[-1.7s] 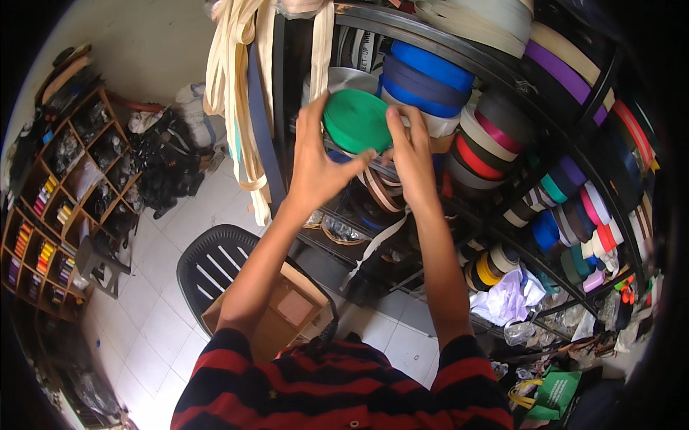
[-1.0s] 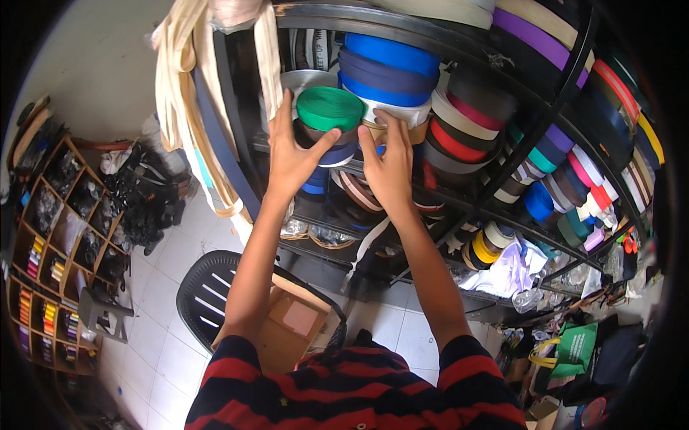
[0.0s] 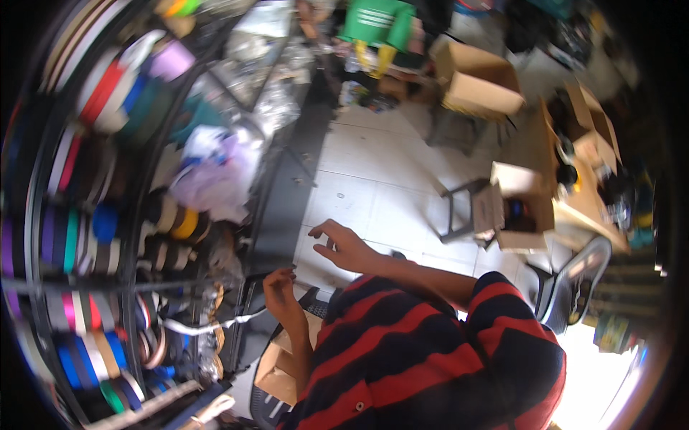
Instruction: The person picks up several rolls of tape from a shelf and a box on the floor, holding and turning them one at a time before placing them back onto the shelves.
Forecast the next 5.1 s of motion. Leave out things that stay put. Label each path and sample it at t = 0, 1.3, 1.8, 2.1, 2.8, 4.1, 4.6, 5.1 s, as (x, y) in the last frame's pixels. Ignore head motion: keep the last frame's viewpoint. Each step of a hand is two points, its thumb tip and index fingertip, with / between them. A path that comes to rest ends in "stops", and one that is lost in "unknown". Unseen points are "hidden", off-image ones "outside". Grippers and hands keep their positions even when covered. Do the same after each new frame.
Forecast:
brown webbing tape roll: hidden hidden hidden hidden (520, 219) (397, 205) (427, 176) (504, 170)
left hand: (287, 279)/(287, 276) (477, 182)/(480, 185) (487, 220)/(486, 222) (487, 220)/(484, 223) (496, 209)/(492, 212) (364, 214)/(358, 199) (350, 190)/(344, 183) (494, 162)/(498, 148)
right hand: (317, 250)/(314, 236) (499, 221)/(506, 220) (481, 223)/(494, 212) (482, 223)/(496, 209) (522, 220)/(517, 212) (397, 213)/(392, 191) (449, 174)/(453, 160) (499, 169)/(507, 160)

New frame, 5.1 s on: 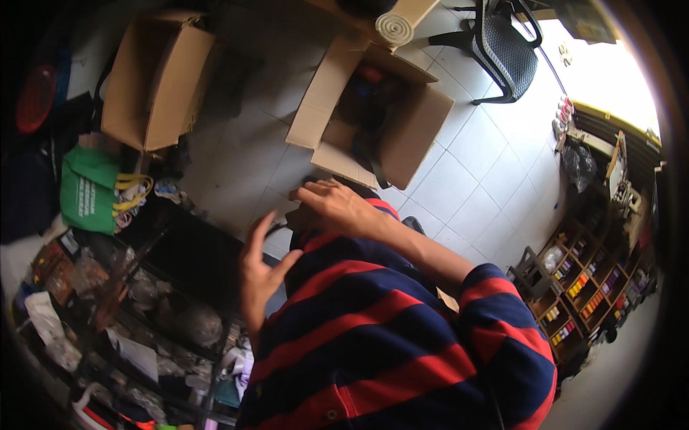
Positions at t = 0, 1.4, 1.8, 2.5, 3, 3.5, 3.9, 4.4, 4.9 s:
brown webbing tape roll: (310, 216) (280, 141) (279, 186) (322, 266) (293, 281) (221, 270) (211, 267) (209, 262) (258, 254)
left hand: (296, 250)/(272, 214) (263, 132)/(271, 115) (267, 197)/(281, 154) (306, 273)/(313, 242) (276, 280)/(284, 260) (218, 274)/(209, 249) (203, 260)/(199, 245) (194, 270)/(205, 239) (229, 265)/(236, 222)
right hand: (306, 223)/(295, 196) (271, 159)/(330, 125) (273, 199)/(311, 155) (317, 282)/(363, 251) (285, 284)/(312, 275) (220, 281)/(235, 269) (215, 273)/(219, 271) (207, 262)/(223, 250) (266, 267)/(288, 238)

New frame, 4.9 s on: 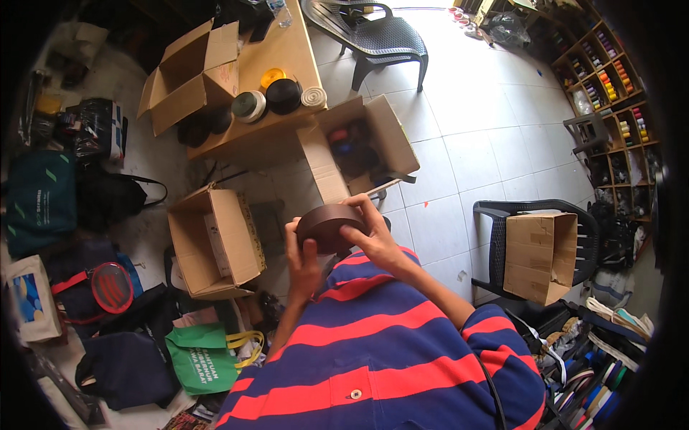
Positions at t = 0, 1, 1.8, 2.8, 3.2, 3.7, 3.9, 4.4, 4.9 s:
brown webbing tape roll: (331, 228) (369, 191) (387, 192) (371, 199) (354, 197) (304, 213) (300, 237) (364, 268) (472, 356)
left hand: (313, 236)/(307, 224) (374, 188)/(354, 175) (386, 183)/(372, 179) (358, 197)/(353, 186) (337, 198)/(333, 194) (287, 213)/(287, 201) (289, 231)/(292, 216) (361, 262)/(365, 243) (475, 345)/(482, 336)
right hand: (341, 231)/(342, 209) (380, 193)/(374, 169) (398, 190)/(396, 176) (384, 195)/(378, 180) (367, 185)/(367, 172) (317, 202)/(320, 189) (303, 227)/(310, 211) (378, 266)/(388, 253) (476, 367)/(488, 358)

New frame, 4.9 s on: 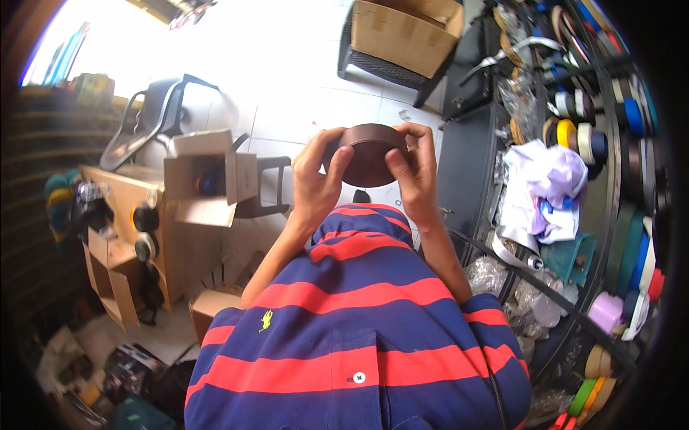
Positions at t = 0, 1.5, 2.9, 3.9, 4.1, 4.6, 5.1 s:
brown webbing tape roll: (367, 155) (418, 60) (500, 43) (475, 9) (483, 12) (481, 23) (480, 23)
right hand: (382, 155)/(393, 131) (428, 57)/(444, 57) (510, 51)/(517, 54) (477, 12)/(489, 17) (485, 17)/(497, 21) (491, 33)/(498, 42) (493, 33)/(494, 40)

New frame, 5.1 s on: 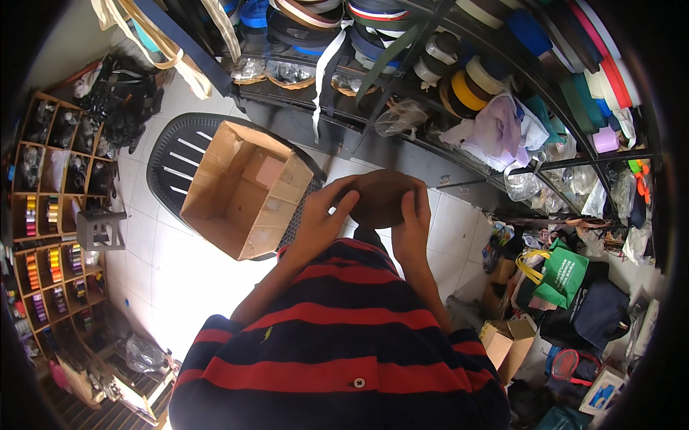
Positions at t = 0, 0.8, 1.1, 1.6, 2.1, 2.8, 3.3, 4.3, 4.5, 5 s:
brown webbing tape roll: (381, 199) (368, 206) (367, 211) (367, 203) (366, 207) (365, 211) (364, 200) (371, 220) (371, 218) (396, 220)
left hand: (357, 195)/(357, 181) (349, 189)/(353, 177) (358, 196)/(359, 184) (351, 187)/(349, 178) (357, 194)/(356, 180) (357, 199)/(355, 188) (350, 187)/(347, 176) (302, 20)/outside (306, 42)/outside (388, 225)/(391, 195)
right hand: (402, 191)/(397, 180) (399, 197)/(386, 189) (377, 204)/(377, 190) (387, 199)/(384, 181) (379, 199)/(380, 188) (375, 197)/(373, 192) (391, 190)/(383, 184) (384, 213)/(384, 204) (386, 214)/(388, 205) (402, 221)/(408, 209)

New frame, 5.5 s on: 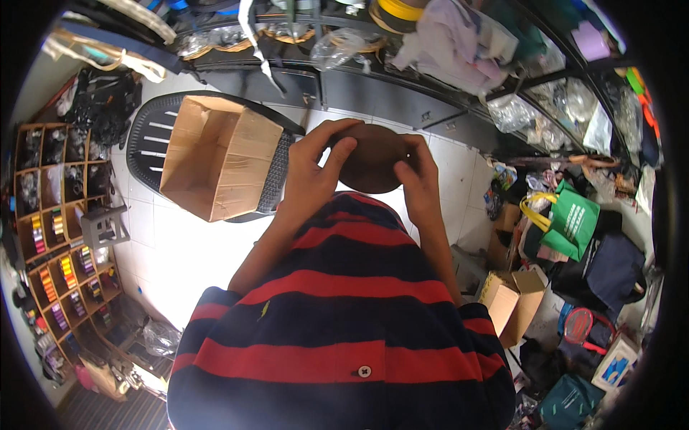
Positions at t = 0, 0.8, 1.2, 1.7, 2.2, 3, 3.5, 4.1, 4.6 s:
brown webbing tape roll: (372, 158) (458, 208) (461, 203) (453, 208) (449, 208) (457, 209) (450, 198) (414, 175) (350, 130)
left hand: (357, 144)/(357, 125) (454, 193)/(453, 179) (458, 190)/(457, 173) (453, 197)/(450, 180) (445, 195)/(445, 183) (450, 197)/(449, 183) (442, 192)/(437, 175) (396, 168)/(390, 149) (314, 133)/(316, 115)
right hand: (394, 160)/(393, 141) (471, 203)/(472, 189) (472, 201)/(471, 188) (465, 204)/(463, 193) (463, 203)/(458, 193) (472, 206)/(469, 196) (468, 197)/(464, 186) (442, 165)/(430, 155) (384, 115)/(371, 108)

